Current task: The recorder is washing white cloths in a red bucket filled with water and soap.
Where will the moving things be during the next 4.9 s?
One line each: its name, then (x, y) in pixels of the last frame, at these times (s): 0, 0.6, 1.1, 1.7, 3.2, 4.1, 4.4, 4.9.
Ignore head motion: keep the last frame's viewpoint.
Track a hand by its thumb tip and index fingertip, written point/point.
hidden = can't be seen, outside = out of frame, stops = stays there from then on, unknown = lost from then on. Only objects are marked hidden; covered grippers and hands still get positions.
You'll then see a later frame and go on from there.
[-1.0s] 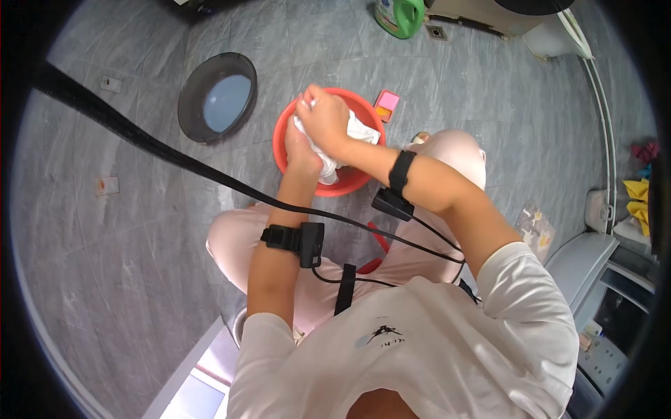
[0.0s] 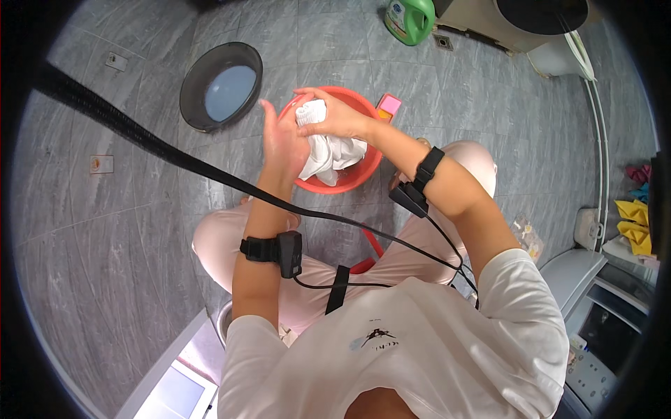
white cloth: (328, 147) (317, 131) (309, 133) (310, 138) (292, 118) (320, 136) (312, 128) (322, 115)
left hand: (265, 99)/(318, 97) (280, 122)/(312, 117) (291, 123)/(307, 111) (305, 110)/(317, 109) (260, 110)/(280, 96) (298, 110)/(312, 104) (295, 107)/(302, 101) (326, 138)/(329, 122)
right hand: (300, 131)/(297, 92) (283, 163)/(284, 134) (318, 109)/(324, 92) (319, 119)/(332, 126) (308, 150)/(295, 136) (313, 114)/(323, 106) (328, 118)/(341, 106) (328, 80)/(319, 85)

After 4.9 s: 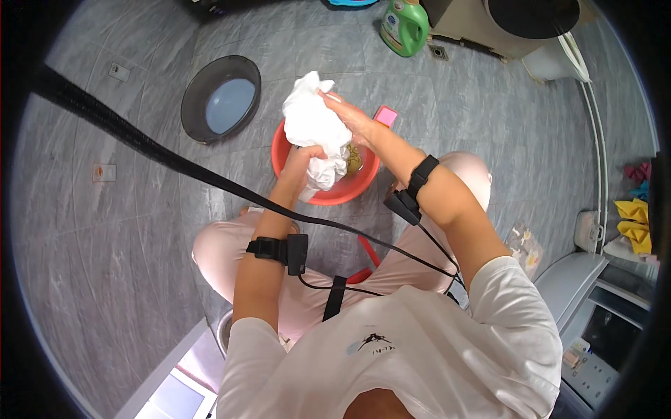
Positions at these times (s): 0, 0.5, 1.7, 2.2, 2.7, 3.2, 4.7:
white cloth: (318, 128) (319, 148) (331, 156) (329, 127) (312, 139) (310, 151) (305, 147)
left hand: (322, 149)/(325, 134) (286, 134)/(294, 129) (298, 116)/(320, 113) (328, 133)/(317, 115) (292, 122)/(302, 112) (285, 136)/(298, 126) (295, 125)/(307, 118)
right hand: (323, 93)/(315, 98) (287, 163)/(300, 154) (302, 114)/(314, 123) (339, 73)/(328, 78) (300, 106)/(318, 108) (286, 143)/(298, 141) (286, 157)/(299, 159)

